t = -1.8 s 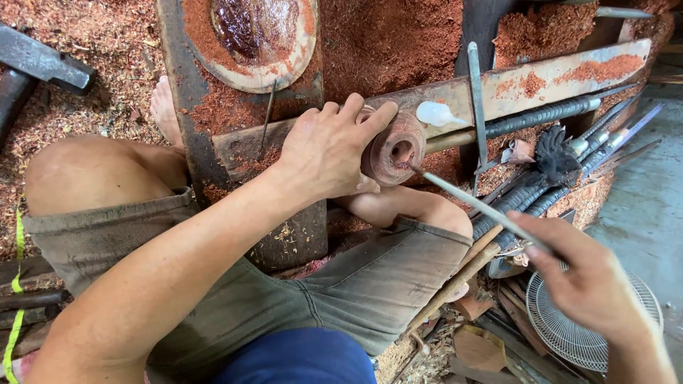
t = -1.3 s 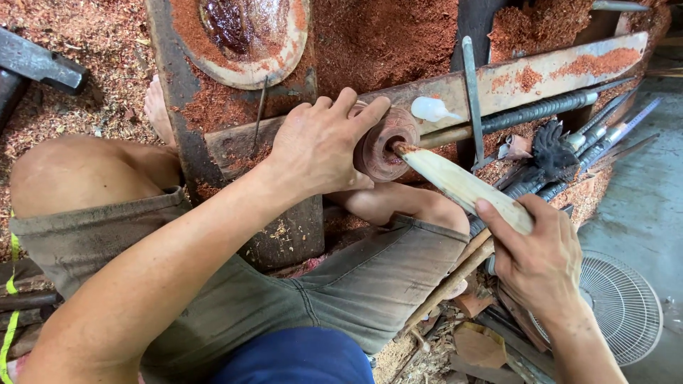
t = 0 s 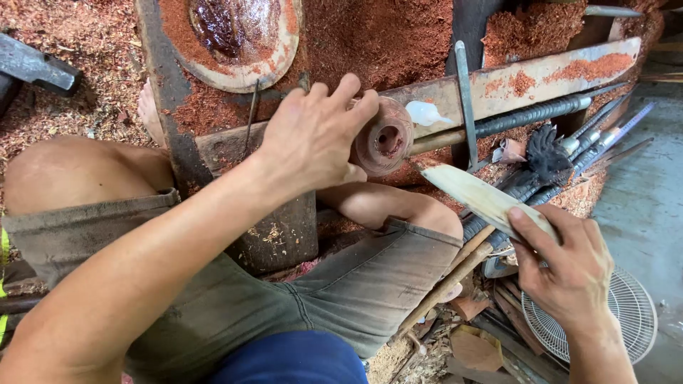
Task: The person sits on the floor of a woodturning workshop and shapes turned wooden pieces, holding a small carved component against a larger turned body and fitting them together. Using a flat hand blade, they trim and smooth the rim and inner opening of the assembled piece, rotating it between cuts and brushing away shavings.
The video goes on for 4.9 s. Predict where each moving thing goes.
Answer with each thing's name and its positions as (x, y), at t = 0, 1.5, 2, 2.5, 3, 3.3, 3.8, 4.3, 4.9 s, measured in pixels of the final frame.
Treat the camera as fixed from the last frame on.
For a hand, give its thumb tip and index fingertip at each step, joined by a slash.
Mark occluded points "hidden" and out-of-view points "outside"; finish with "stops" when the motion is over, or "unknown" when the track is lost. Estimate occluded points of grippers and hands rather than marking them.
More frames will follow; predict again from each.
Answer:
flat pale pointed blade: (489, 202) (499, 197) (475, 198) (460, 186) (489, 201) (532, 208) (471, 196) (512, 206) (508, 217)
large turned wooden body: (381, 135) (388, 148) (387, 146) (390, 146) (391, 146) (390, 147) (392, 146) (393, 151) (392, 141)
left hand: (361, 180)/(370, 88) (359, 189)/(405, 102) (360, 191)/(402, 102) (359, 183)/(407, 103) (357, 182)/(406, 104) (357, 182)/(405, 101) (373, 185)/(388, 99) (362, 183)/(411, 109) (376, 195)/(387, 90)
right hand: (518, 239)/(513, 212) (545, 242)/(528, 211) (519, 217)/(508, 191) (504, 198)/(492, 177) (538, 216)/(524, 193) (577, 238)/(569, 207) (517, 215)/(511, 190) (558, 227)/(554, 202) (532, 249)/(536, 227)

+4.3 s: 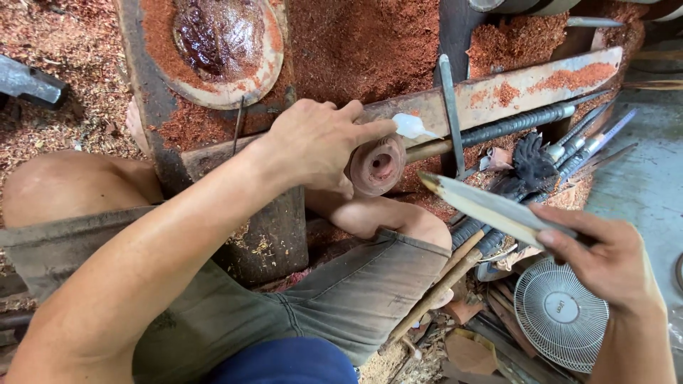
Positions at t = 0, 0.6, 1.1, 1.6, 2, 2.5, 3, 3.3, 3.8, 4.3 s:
flat pale pointed blade: (496, 213) (492, 225) (455, 191) (304, 9) outside outside (290, 13) (340, 43) (499, 202) (474, 194)
large turned wooden body: (377, 161) (375, 151) (352, 134) (352, 134) (352, 134) (352, 134) (352, 134) (352, 134) (352, 134) (376, 147)
left hand: (346, 194)/(393, 120) (360, 206)/(369, 101) (300, 264)/(285, 234) (296, 256)/(300, 247) (300, 259)/(301, 252) (295, 259)/(295, 251) (297, 259)/(299, 250) (297, 259)/(296, 251) (316, 222)/(295, 140) (361, 197)/(382, 101)
right hand: (540, 235)/(536, 209) (515, 257)/(519, 235) (498, 227)/(492, 201) (351, 27)/outside outside outside (332, 13)/outside (388, 37)/(376, 20) (538, 238)/(537, 207) (497, 228)/(505, 201)

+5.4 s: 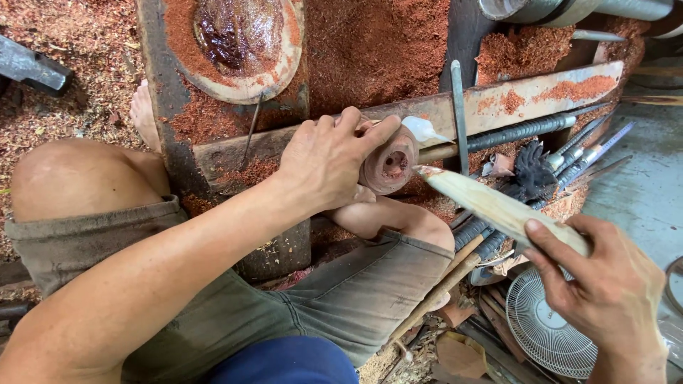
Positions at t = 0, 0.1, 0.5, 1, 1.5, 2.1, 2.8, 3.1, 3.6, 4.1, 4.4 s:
flat pale pointed blade: (502, 210) (509, 210) (500, 206) (527, 205) (548, 164) (329, 10) (342, 18) (334, 42) (335, 30) (363, 50) (524, 118)
large turned wooden body: (386, 157) (387, 156) (387, 157) (387, 158) (384, 154) (370, 136) stops
left hand: (367, 193)/(397, 114) (368, 196)/(397, 115) (369, 195)/(395, 114) (372, 178)/(393, 115) (355, 190)/(388, 100) (300, 236)/(299, 224) (302, 238)/(308, 218) (304, 238)/(312, 215) (309, 236)/(316, 210) (315, 230)/(320, 208) (346, 198)/(330, 129)
right hand: (527, 251)/(534, 222) (531, 251)/(538, 222) (545, 259)/(523, 218) (597, 260)/(565, 216) (599, 216)/(607, 181) (388, 8)/outside (399, 15)/(366, 5) (394, 34)/(362, 16) (390, 20)/(366, 4) (418, 45)/(399, 29) (575, 144)/(572, 125)

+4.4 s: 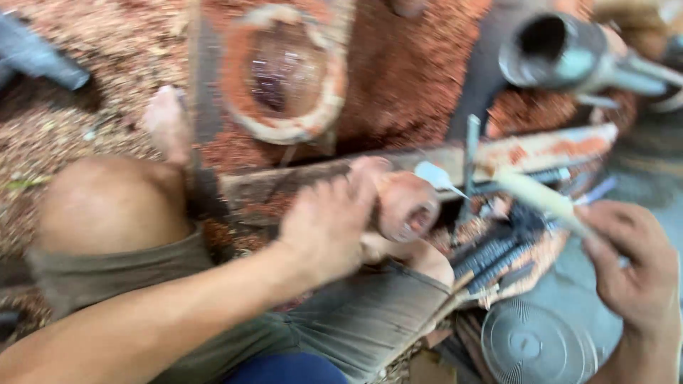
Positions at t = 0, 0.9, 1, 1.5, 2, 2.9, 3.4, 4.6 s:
flat pale pointed blade: (544, 201) (512, 245) (517, 247) (509, 244) (516, 253) (528, 251) (507, 262) (505, 240)
large turned wooden body: (398, 199) (415, 205) (415, 204) (417, 205) (415, 203) (414, 206) (421, 208) (420, 209)
left hand: (372, 250)/(364, 179) (390, 220)/(434, 167) (391, 231)/(433, 166) (399, 228)/(435, 167) (401, 216)/(432, 165) (391, 229)/(439, 171) (389, 249)/(441, 162) (390, 248)/(441, 175)
right hand: (587, 236)/(588, 220) (546, 278)/(537, 256) (551, 279)/(544, 258) (545, 273)/(532, 253) (555, 289)/(545, 265) (565, 285)/(563, 262) (548, 287)/(523, 274) (536, 269)/(526, 249)

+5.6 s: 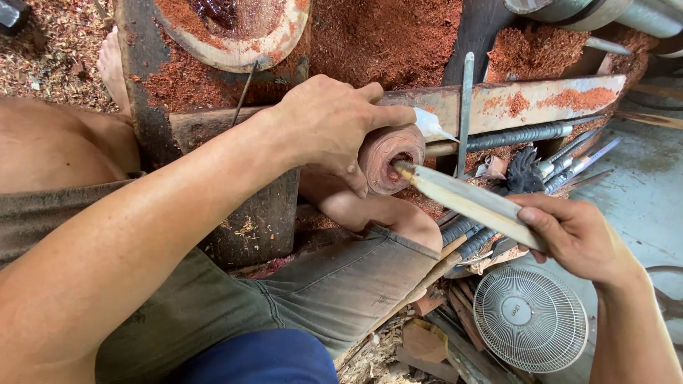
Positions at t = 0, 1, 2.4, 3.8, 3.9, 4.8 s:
flat pale pointed blade: (475, 206) (586, 252) (292, 141) (290, 79) (310, 81) (334, 192)
large turned wooden body: (391, 158) (361, 143) stops
small ringed wooden piece: hidden hidden outside outside outside (152, 36)
left hand: (355, 202)/(411, 116) (346, 168)/(370, 83) outside outside outside outside
right hand: (522, 214)/(502, 205) (604, 305)/(596, 276) (298, 180)/(312, 143) (320, 122)/(321, 88) (339, 134)/(338, 98) (347, 263)/(361, 226)

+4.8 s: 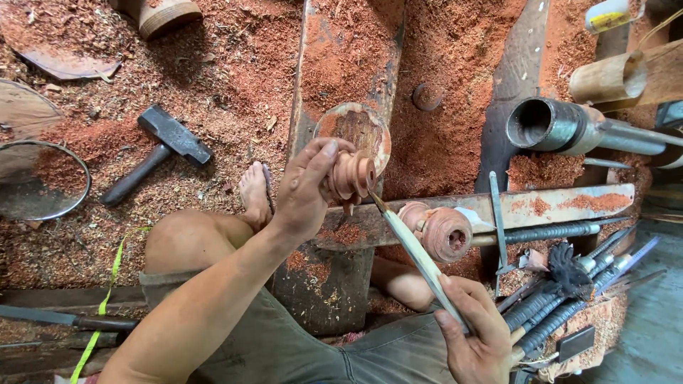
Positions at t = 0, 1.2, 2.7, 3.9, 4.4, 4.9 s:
flat pale pointed blade: (423, 259) (437, 264) (371, 165) (373, 158) (368, 154) (402, 158)
small ringed wooden piece: (348, 176) (337, 178) (292, 125) stops
left hand: (328, 145)/(352, 151) (309, 139)/(344, 151) (262, 118)/(282, 88) (264, 112)/(285, 98) stops
right hand: (436, 312)/(445, 281) (449, 316)/(461, 288) (392, 176)/(394, 171) (386, 181)/(389, 167) (378, 177)/(382, 160) (419, 181)/(423, 167)

